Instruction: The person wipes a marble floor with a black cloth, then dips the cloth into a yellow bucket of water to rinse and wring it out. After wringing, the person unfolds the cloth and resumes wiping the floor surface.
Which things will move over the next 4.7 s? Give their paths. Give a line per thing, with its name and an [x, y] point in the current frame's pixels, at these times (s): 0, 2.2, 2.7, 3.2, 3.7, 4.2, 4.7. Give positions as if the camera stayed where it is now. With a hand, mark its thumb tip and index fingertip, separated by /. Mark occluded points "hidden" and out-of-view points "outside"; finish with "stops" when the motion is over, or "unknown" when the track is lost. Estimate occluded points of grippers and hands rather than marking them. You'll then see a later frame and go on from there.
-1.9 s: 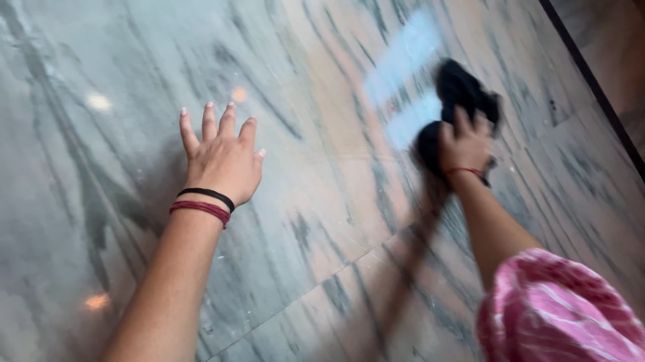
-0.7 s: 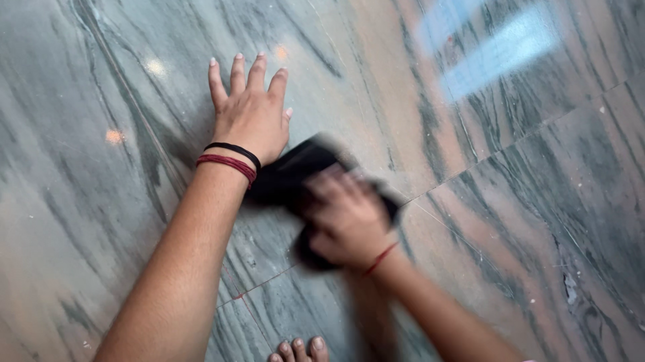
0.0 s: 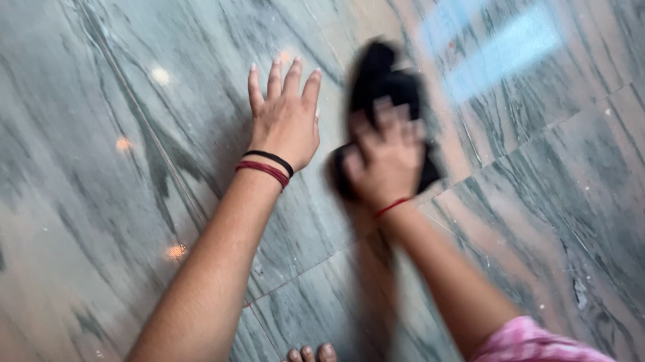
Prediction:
black cloth: [385, 116] outside outside outside outside outside outside
left hand: [312, 111]/[313, 70] outside outside outside outside outside outside

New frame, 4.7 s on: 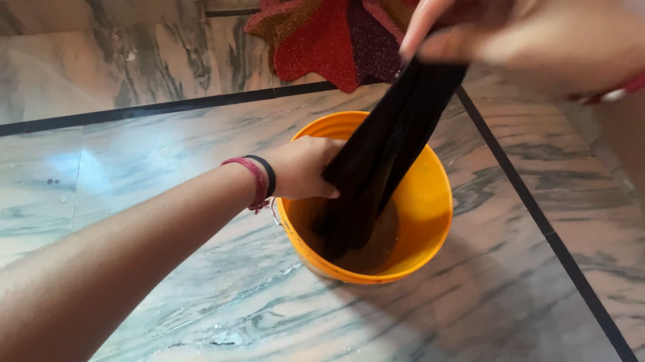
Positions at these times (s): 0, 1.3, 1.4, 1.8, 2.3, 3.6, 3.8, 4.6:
black cloth: [383, 151] [389, 144] [363, 167] [340, 215] [338, 207] [417, 127] [423, 101] [342, 210]
left hand: [337, 193]/[355, 160] [360, 118]/[346, 122] [371, 104]/[361, 108] [341, 209]/[339, 194] [342, 211]/[345, 156] [400, 152]/[380, 149] [375, 151]/[364, 148] [344, 244]/[341, 240]
right hand: [426, 49]/[412, 53] [435, 83]/[413, 57] [405, 133]/[381, 86] [369, 199]/[352, 200] [350, 188]/[335, 188] [429, 66]/[416, 66] [483, 22]/[470, 8] [370, 220]/[348, 215]

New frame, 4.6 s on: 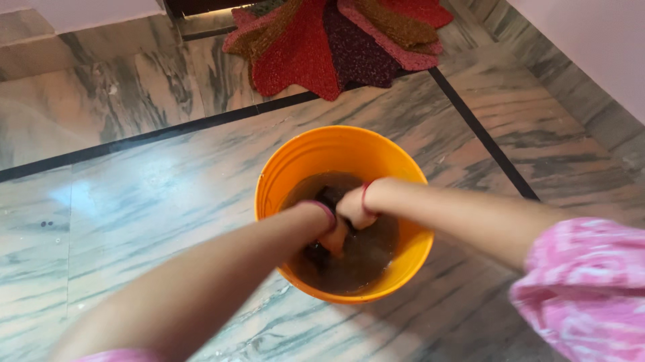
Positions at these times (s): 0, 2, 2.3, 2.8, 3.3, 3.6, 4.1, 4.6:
black cloth: [333, 221] [385, 139] [341, 210] [339, 213] [386, 98] [341, 193] [343, 170] [372, 126]
left hand: [336, 257]/[334, 252] [347, 125]/[340, 128] [340, 153]/[330, 149] [319, 200]/[321, 171] [349, 204]/[352, 160] [315, 212]/[312, 173] [345, 213]/[341, 170] [340, 213]/[339, 195]

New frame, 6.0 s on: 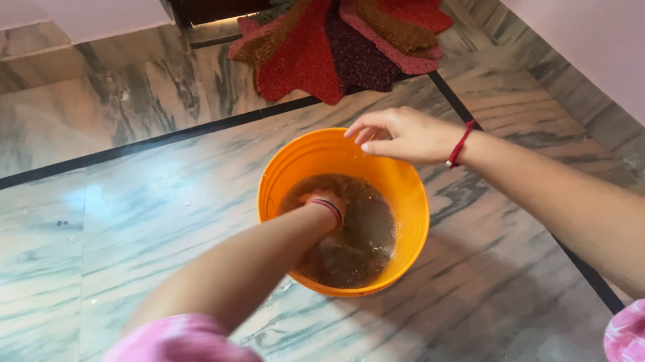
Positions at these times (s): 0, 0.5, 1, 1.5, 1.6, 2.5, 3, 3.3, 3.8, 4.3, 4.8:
black cloth: hidden [348, 151] [316, 121] [331, 149] [333, 149] [350, 148] [336, 189] [336, 186] [329, 171] [331, 137] [343, 176]
left hand: [329, 222]/[332, 210] [340, 140]/[346, 112] [254, 123]/[271, 79] [353, 171]/[333, 102] [351, 153]/[327, 102] [307, 178]/[282, 115] [301, 157]/[296, 124] [293, 191]/[309, 153] [329, 202]/[334, 191] [298, 148]/[318, 141] [311, 185]/[306, 118]
right hand: [369, 150]/[350, 135] [350, 205]/[339, 145] [351, 157]/[342, 130] [343, 132]/[313, 97] [346, 124]/[318, 78] [361, 142]/[328, 147] [357, 215]/[306, 217] [352, 221]/[343, 187] [352, 144]/[347, 126] [362, 154]/[339, 111] [373, 192]/[321, 216]

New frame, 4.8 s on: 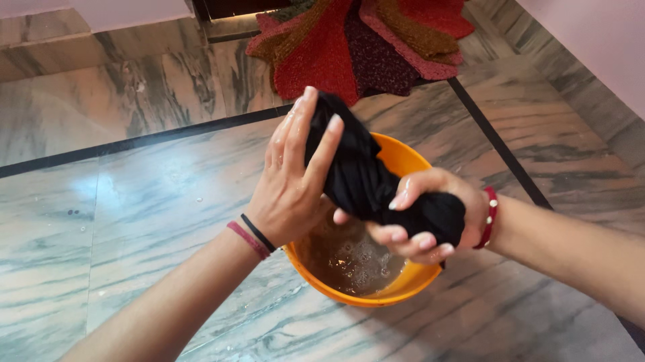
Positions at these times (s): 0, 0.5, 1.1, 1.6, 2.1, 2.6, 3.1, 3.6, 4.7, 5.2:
black cloth: [371, 181] [365, 192] [372, 172] [368, 173] [358, 143] [375, 188] [367, 200] [371, 166] [355, 165] [348, 185]
left hand: [335, 188]/[339, 120] [331, 185]/[346, 162] [386, 209]/[382, 187] [377, 205]/[385, 194] [368, 165]/[325, 119] [339, 189]/[345, 133] [336, 186]/[346, 158] [356, 203]/[353, 171] [346, 194]/[328, 158] [346, 211]/[314, 172]
right hand: [403, 200]/[345, 222] [388, 219]/[372, 187] [387, 141]/[388, 127] [381, 128]/[380, 115] [385, 167]/[384, 148] [421, 269]/[397, 270] [397, 246]/[387, 229] [408, 143]/[403, 135] [379, 178]/[368, 131] [417, 175]/[412, 128]

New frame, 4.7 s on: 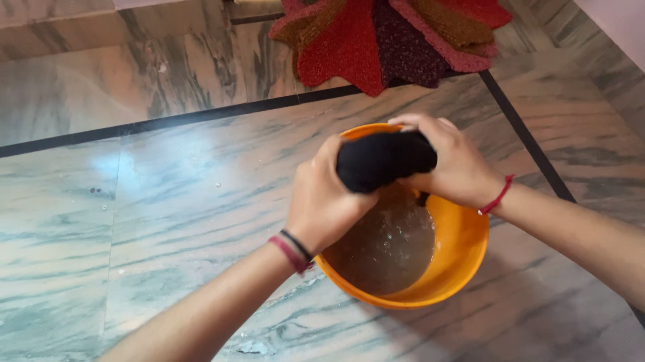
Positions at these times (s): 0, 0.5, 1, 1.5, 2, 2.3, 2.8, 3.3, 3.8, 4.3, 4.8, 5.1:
black cloth: [383, 159] [375, 181] [441, 122] [496, 86] [472, 118] [389, 170] [339, 173] [318, 143] [334, 180] [296, 157] [261, 173] [210, 166]
yellow plastic bucket: [397, 216] [397, 216] [457, 165] [494, 141] [490, 137] stops
left hand: [372, 190]/[356, 150] [372, 208]/[341, 165] [436, 148]/[416, 106] [480, 111]/[468, 67] [448, 136]/[439, 80] [382, 183]/[350, 126] [310, 238]/[285, 190] [236, 137]/[222, 133] [279, 155]/[312, 148] [196, 96]/[201, 93] [162, 119]/[161, 118] [126, 171]/[101, 152]
right hand: [406, 174]/[398, 124] [446, 173]/[444, 123] [495, 135]/[502, 96] [503, 142]/[512, 126] [481, 194]/[486, 156] [428, 222]/[419, 155] [396, 119]/[384, 118] [383, 66]/[371, 76] [361, 73]/[350, 76] [391, 115]/[382, 104] [346, 105]/[345, 107] [287, 36]/[301, 70]

